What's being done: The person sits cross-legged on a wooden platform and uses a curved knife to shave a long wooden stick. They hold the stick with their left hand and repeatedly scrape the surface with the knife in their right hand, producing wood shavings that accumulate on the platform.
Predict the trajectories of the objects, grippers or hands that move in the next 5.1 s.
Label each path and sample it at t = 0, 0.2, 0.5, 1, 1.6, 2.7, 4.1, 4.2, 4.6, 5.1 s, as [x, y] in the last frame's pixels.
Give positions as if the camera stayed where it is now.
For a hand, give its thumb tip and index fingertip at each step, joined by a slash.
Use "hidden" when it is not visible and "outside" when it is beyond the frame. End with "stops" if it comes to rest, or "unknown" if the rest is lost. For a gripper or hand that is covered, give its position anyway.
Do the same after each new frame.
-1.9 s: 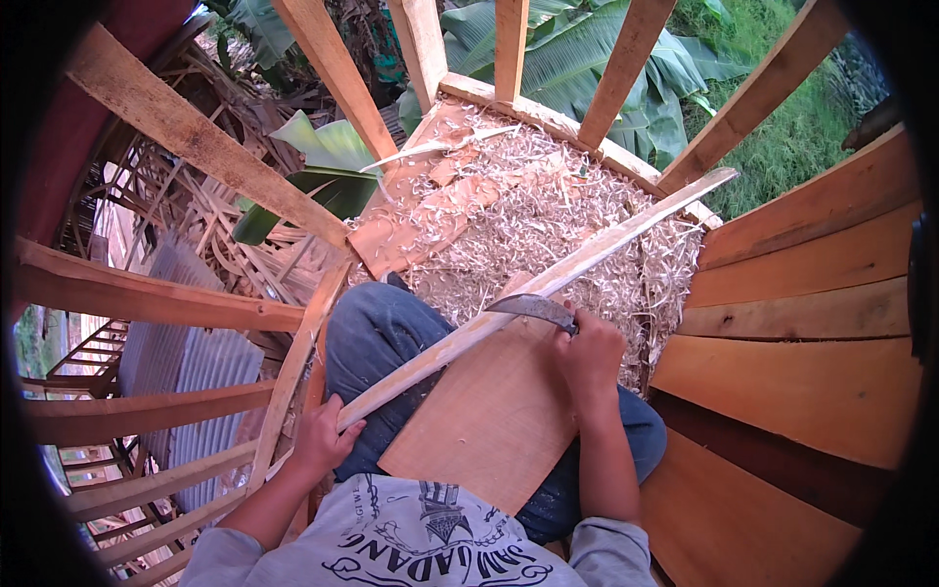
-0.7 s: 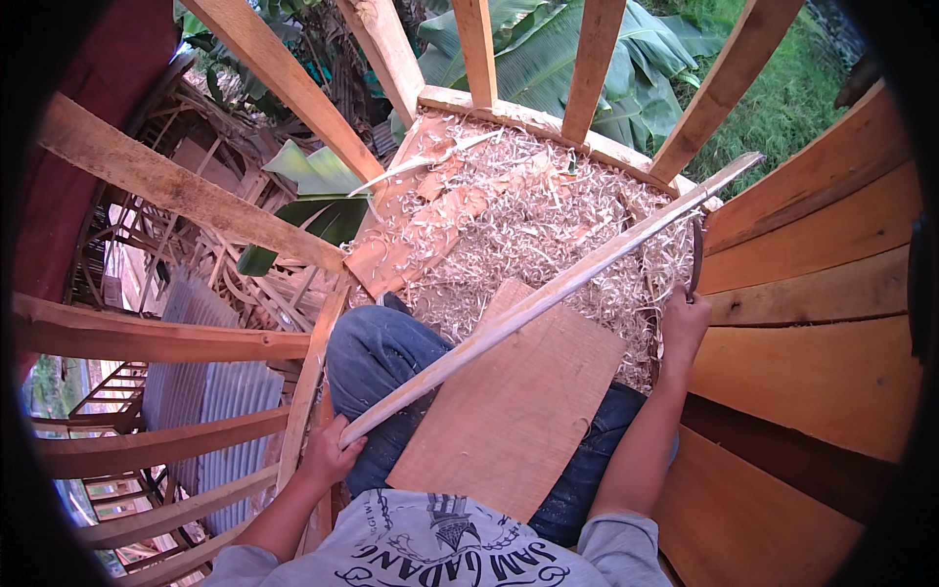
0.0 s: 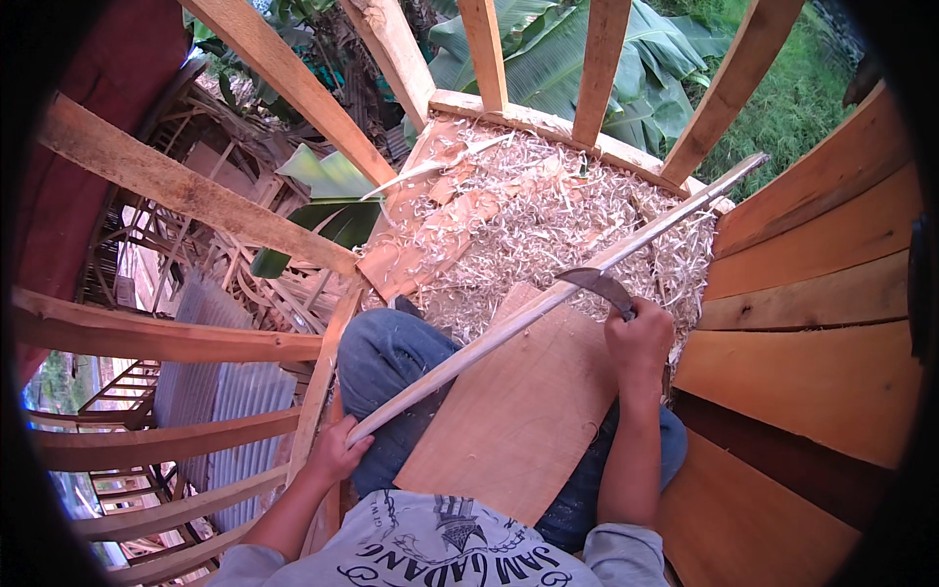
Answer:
long wooden stick: [555, 295] [568, 288] [566, 290] [569, 301] [581, 305] [577, 300] [571, 285] [568, 287] [581, 279] [572, 278]
curved knife: [606, 288] [692, 270] [530, 330] [613, 296] [615, 311] [562, 322] [595, 290] [598, 289] [765, 296] [621, 273]
right hand: [619, 309]/[627, 310] [668, 293]/[669, 305] [564, 327]/[570, 334] [625, 314]/[634, 309] [621, 320]/[623, 333] [589, 323]/[592, 330] [612, 308]/[619, 304] [614, 310]/[622, 304] [729, 294]/[712, 315] [630, 295]/[635, 299]

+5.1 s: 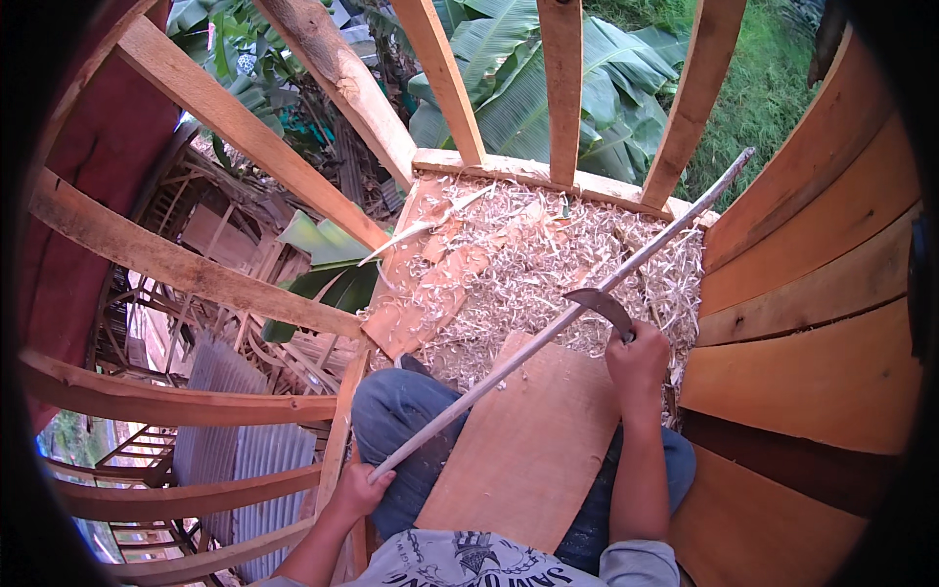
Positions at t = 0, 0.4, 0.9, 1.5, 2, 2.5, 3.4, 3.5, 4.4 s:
long wooden stick: [566, 318] [573, 314] [564, 315] [563, 308] [577, 312] [582, 317] [590, 318] [590, 315] [574, 299]
curved knife: [609, 308] [622, 312] [636, 279] [573, 316] [635, 297] [584, 325] [579, 338] [553, 349] [526, 359]
right hand: [620, 328]/[627, 331] [623, 332]/[624, 341] [650, 308]/[649, 317] [597, 341]/[600, 339] [624, 319]/[632, 335] [590, 355]/[605, 366] [583, 354]/[608, 368] [574, 356]/[600, 370] [551, 363]/[577, 375]

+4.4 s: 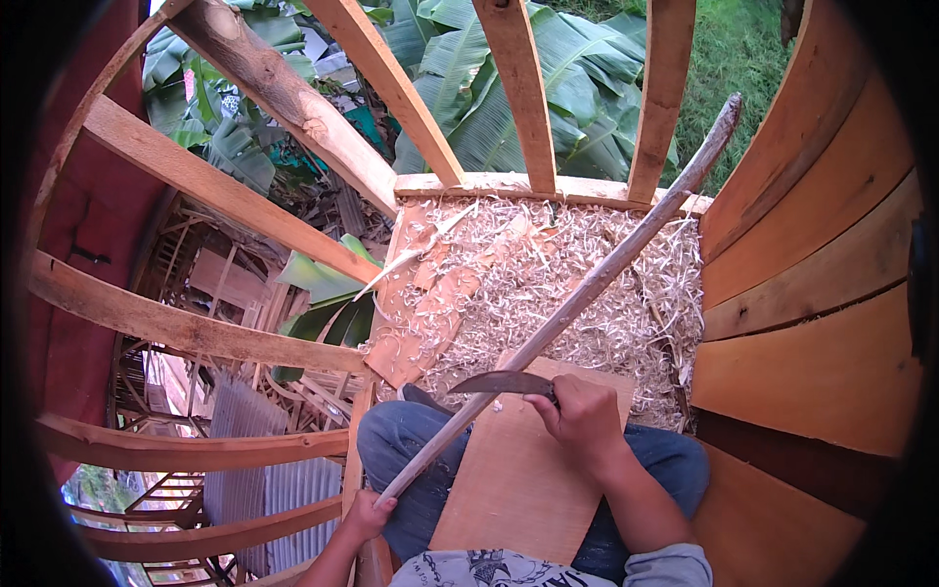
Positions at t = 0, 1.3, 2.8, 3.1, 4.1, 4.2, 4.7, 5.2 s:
curved knife: [516, 383] [563, 343] [624, 306] [522, 376] [556, 351] [501, 405] [522, 375] [583, 331]
right hand: [542, 385]/[571, 393] [557, 371]/[588, 378] [611, 336]/[618, 353] [529, 395]/[563, 399] [553, 380]/[583, 384] [522, 406]/[556, 403] [535, 397]/[566, 397] [570, 361]/[598, 374]

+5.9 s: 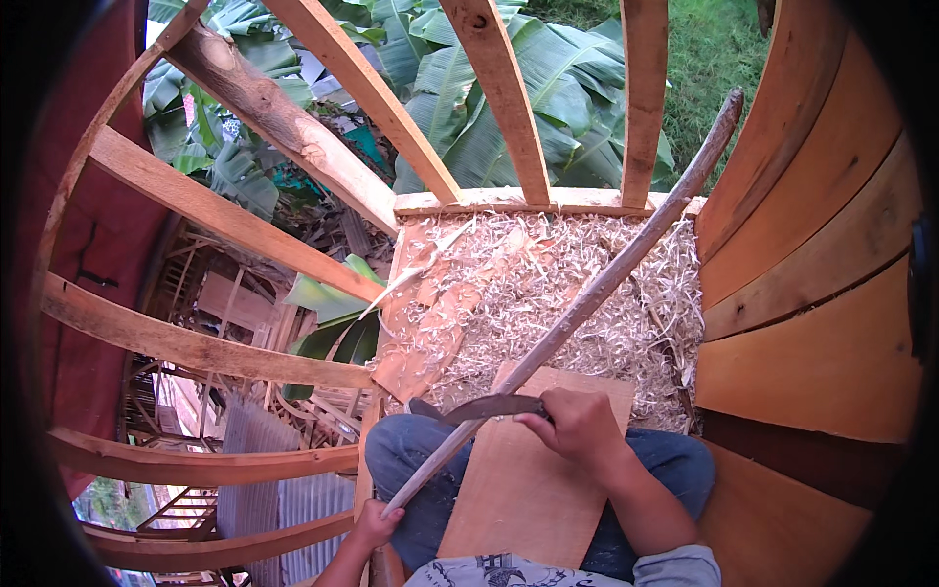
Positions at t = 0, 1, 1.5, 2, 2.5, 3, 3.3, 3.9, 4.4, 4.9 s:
curved knife: [503, 405] [575, 340] [506, 410] [538, 369] [583, 337] [529, 383] [583, 334] [525, 372] [589, 333] [545, 377]
right hand: [535, 403]/[566, 401] [565, 373]/[590, 380] [528, 412]/[557, 407] [538, 399]/[566, 397] [575, 365]/[598, 374] [543, 397]/[570, 397] [573, 364]/[597, 376] [534, 398]/[560, 394] [580, 357]/[598, 362] [550, 391]/[569, 393]

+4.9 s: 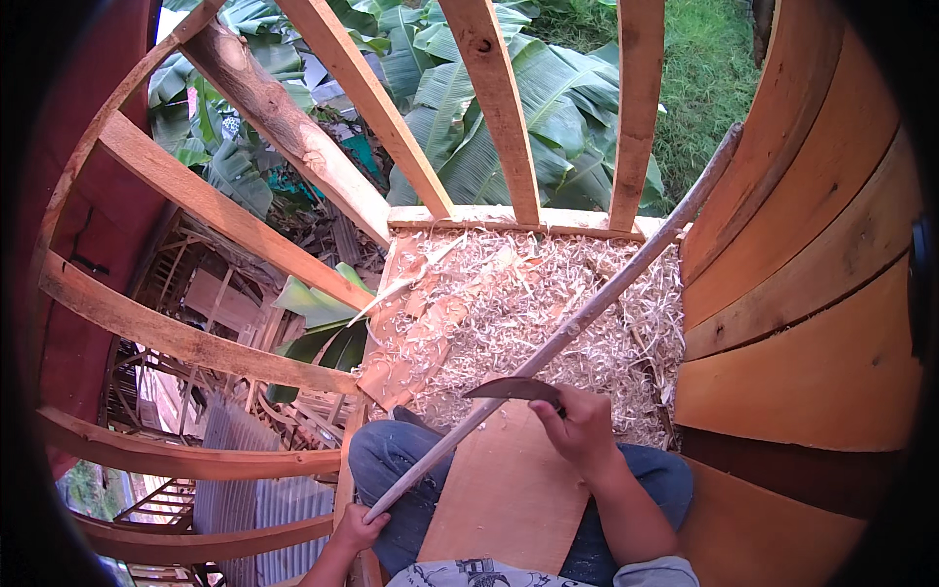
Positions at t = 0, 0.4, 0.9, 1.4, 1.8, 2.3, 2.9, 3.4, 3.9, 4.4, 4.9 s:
long wooden stick: [572, 329] [573, 330] [574, 337] [568, 338] [572, 339] [574, 345] [582, 335] [604, 372] [573, 354] [559, 344] [556, 341]
curved knife: [525, 389] [530, 385] [473, 439] [545, 364] [491, 415] [571, 350] [478, 433] [505, 440] [592, 350] [498, 410] [563, 352]
right hand: [531, 401]/[549, 405] [527, 405]/[552, 407] [504, 425]/[529, 423] [539, 391]/[550, 390] [514, 422]/[537, 418] [550, 383]/[562, 389] [506, 431]/[527, 429] [522, 440]/[542, 437] [583, 373]/[599, 388] [502, 425]/[544, 431] [561, 368]/[593, 382]

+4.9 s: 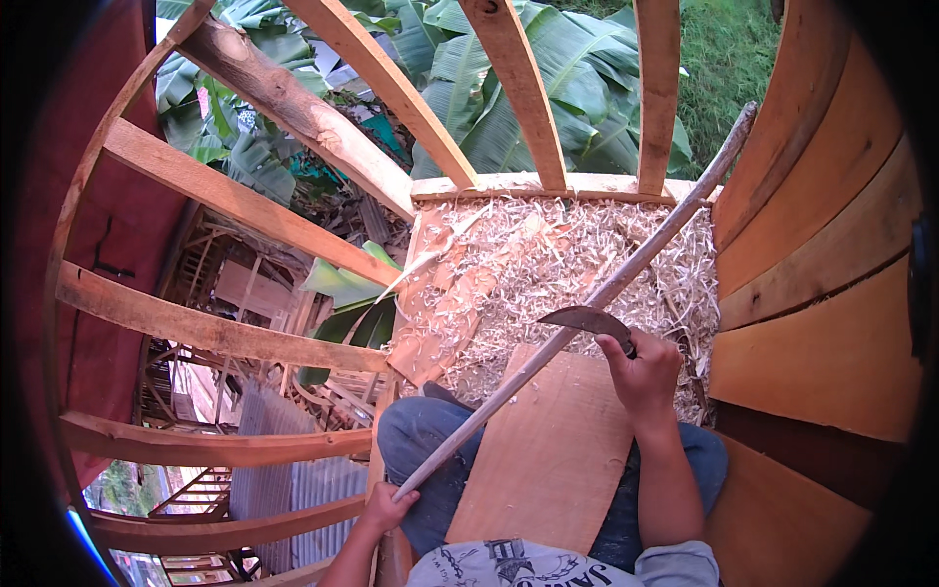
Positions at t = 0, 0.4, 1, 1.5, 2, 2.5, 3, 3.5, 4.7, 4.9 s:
curved knife: [597, 321] [535, 375] [573, 355] [515, 395] [605, 320] [525, 384] [557, 345] [618, 298] [601, 307] [495, 417]
right hand: [595, 338]/[629, 353] [560, 371]/[597, 379] [561, 378]/[603, 384] [547, 385]/[583, 388] [594, 344]/[624, 363] [548, 383]/[576, 383] [563, 372]/[588, 371] [611, 325]/[614, 337] [588, 339]/[605, 351] [519, 412]/[550, 407]

